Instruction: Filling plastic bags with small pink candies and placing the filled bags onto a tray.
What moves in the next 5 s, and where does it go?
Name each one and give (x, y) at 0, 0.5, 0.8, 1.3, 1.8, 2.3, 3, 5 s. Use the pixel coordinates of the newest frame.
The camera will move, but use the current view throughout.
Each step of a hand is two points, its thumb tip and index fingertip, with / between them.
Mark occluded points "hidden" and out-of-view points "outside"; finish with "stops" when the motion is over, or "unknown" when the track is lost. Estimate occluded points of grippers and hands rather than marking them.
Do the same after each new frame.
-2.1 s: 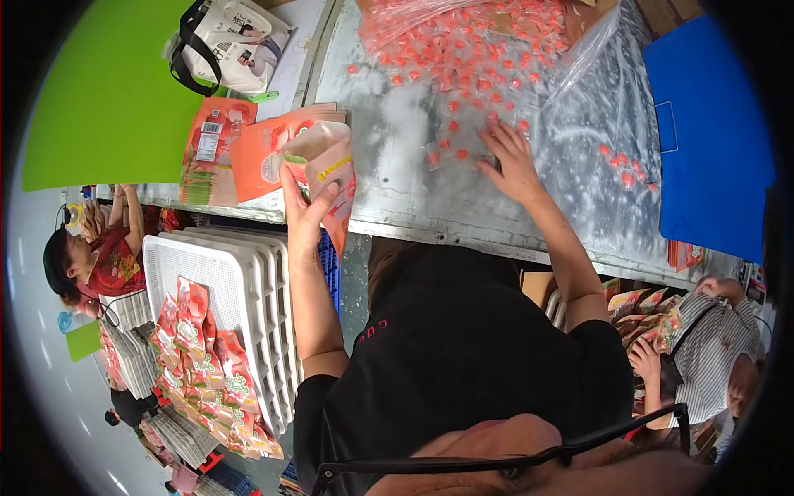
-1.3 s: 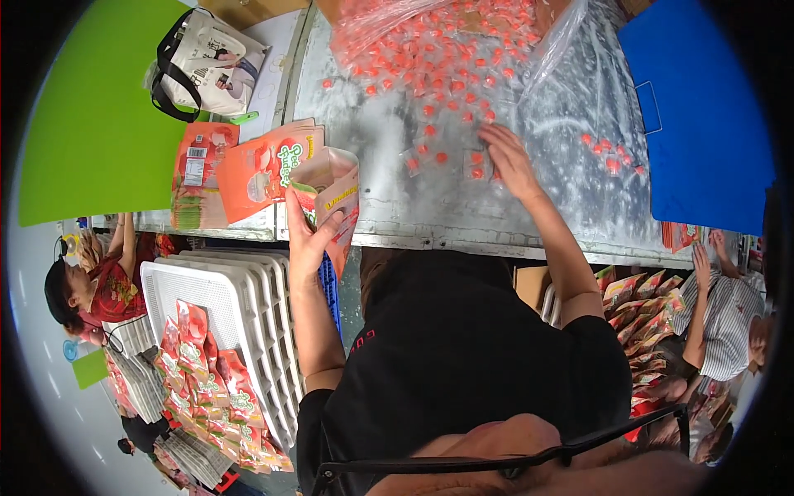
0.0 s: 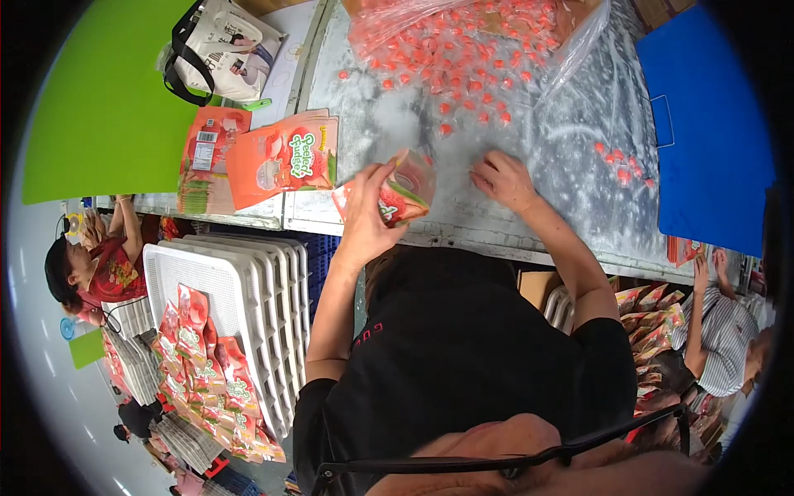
red printed candy pouch: (392, 191) (407, 193) (421, 182) (351, 177) (347, 188) (345, 187) (353, 188) (408, 177)
handful of small pink candies: (484, 176) (446, 168) (441, 164) hidden hidden hidden hidden hidden
handful of small pink candies: hidden hidden hidden (448, 121) (461, 156) (460, 162) (453, 162) (425, 153)
left hand: (404, 217)/(390, 163) (424, 217)/(423, 163) (444, 210)/(421, 155) (379, 188)/(324, 162) (370, 198)/(318, 173) (372, 198)/(319, 174) (377, 198)/(330, 170) (434, 199)/(403, 149)
right hand: (477, 178)/(477, 167) (437, 166)/(440, 168) (450, 137)/(437, 140) (412, 156)/(416, 123) (457, 152)/(454, 129) (490, 152)/(489, 127) (433, 189)/(437, 150) (430, 133)/(417, 127)

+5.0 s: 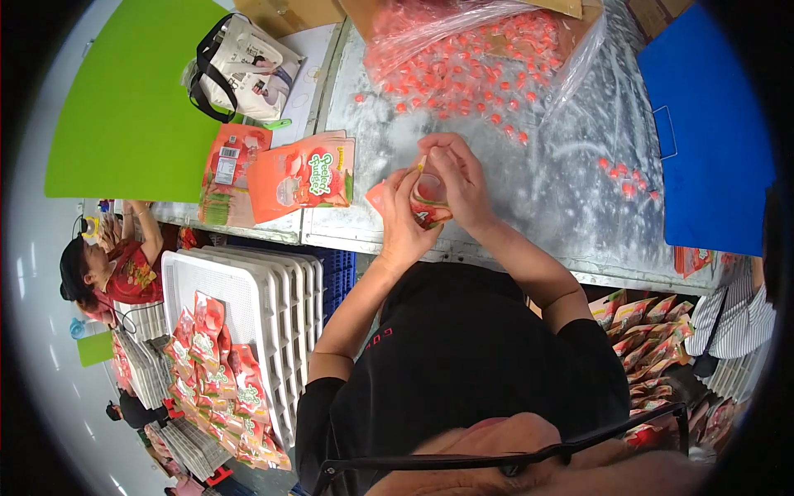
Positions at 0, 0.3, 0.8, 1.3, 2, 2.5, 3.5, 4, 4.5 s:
red printed candy pouch: (419, 196) (374, 188) (376, 197) (373, 201) (368, 201) (369, 199) (427, 198) (430, 189) (350, 184)
handful of small pink candies: hidden (494, 120) (480, 173) (489, 177) (492, 183) (467, 198) (476, 163) (441, 176) hidden
left hand: (444, 217)/(414, 169) (401, 199)/(349, 173) (400, 211)/(353, 180) (398, 214)/(354, 183) (390, 216)/(346, 187) (393, 214)/(349, 184) (445, 223)/(407, 177) (453, 210)/(415, 165) (389, 195)/(322, 178)
right hand: (439, 155)/(427, 149) (483, 117)/(491, 98) (509, 152)/(503, 136) (489, 184)/(492, 160) (424, 213)/(423, 184) (467, 205)/(467, 170) (497, 136)/(481, 139) (450, 156)/(444, 142) (467, 144)/(466, 135)

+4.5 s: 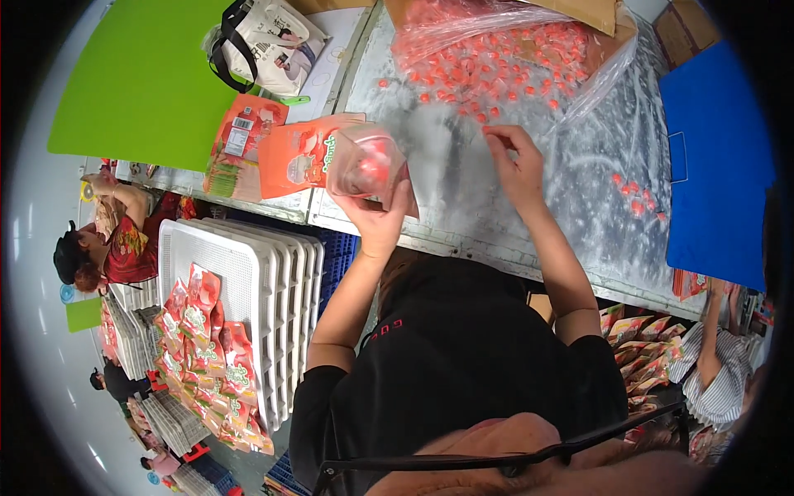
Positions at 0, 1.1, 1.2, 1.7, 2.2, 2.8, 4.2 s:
red printed candy pouch: (370, 167) (422, 197) (419, 192) (446, 205) (440, 209) (441, 208) (436, 214)
left hand: (407, 184)/(341, 159) (440, 221)/(433, 185) (441, 216)/(434, 182) (445, 218)/(449, 192) (424, 191)/(430, 180) (420, 178)/(428, 178) (415, 170)/(423, 169)
right hand: (491, 142)/(491, 133) (450, 216)/(442, 200) (448, 217)/(439, 207) (472, 230)/(470, 231) (466, 183)/(462, 180) (463, 181)/(458, 177) (462, 171)/(459, 166)

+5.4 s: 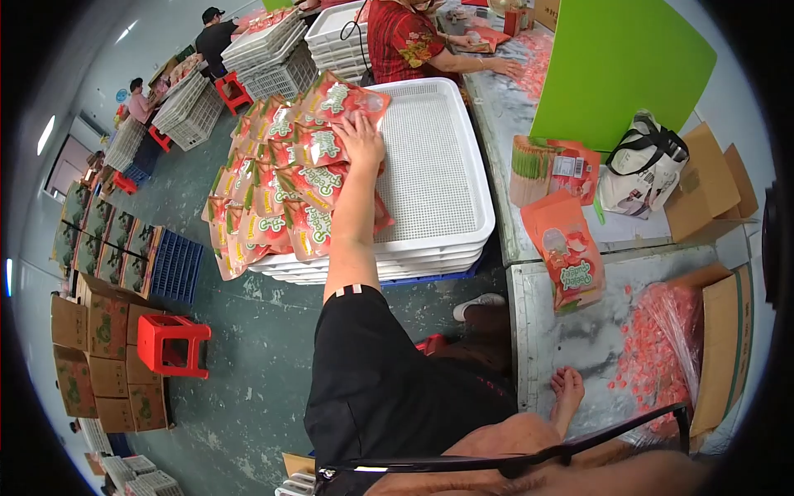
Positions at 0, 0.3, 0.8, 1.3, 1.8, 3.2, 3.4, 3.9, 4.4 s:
red printed candy pouch: (347, 105) (338, 110) (373, 110) stops
red printed candy pouch: (564, 248) (564, 248) (564, 248) (557, 240) (556, 244) (539, 354) (535, 341) stops
handful of small pink candies: hidden hidden hidden hidden hidden hidden (625, 360) (590, 393) (587, 396)
left hand: (378, 131)/(362, 114) (371, 131)/(356, 121) (425, 163)/(425, 158) (566, 301)/(572, 286) (570, 301)/(563, 293) (536, 372)/(571, 358) (537, 359)/(570, 335) stops
right hand: (569, 370)/(565, 368) (570, 367)/(566, 365) (566, 374)/(563, 372) (564, 372)/(559, 368) (571, 327)/(584, 315) (569, 387)/(568, 376) (606, 351)/(621, 347) (613, 406)/(612, 385) (575, 403)/(599, 397)

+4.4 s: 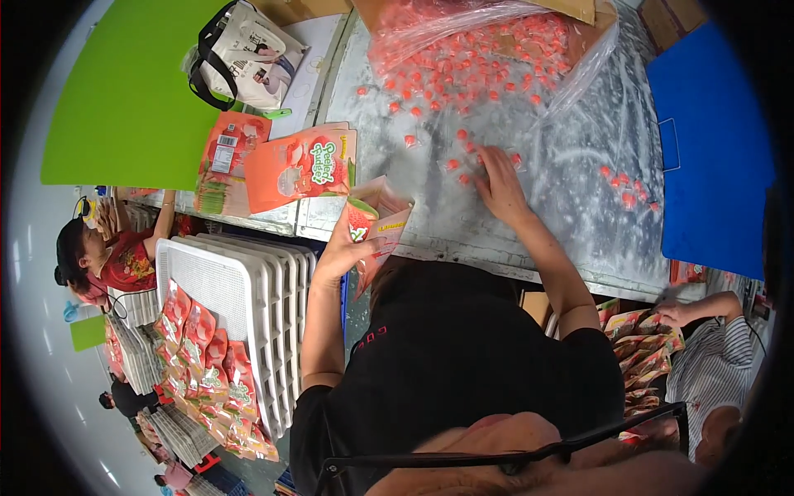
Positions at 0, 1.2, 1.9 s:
handful of small pink candies: (474, 161) (482, 169) (488, 173)
right hand: (479, 177)/(479, 147) (470, 141)/(461, 130) (493, 161)/(482, 146)

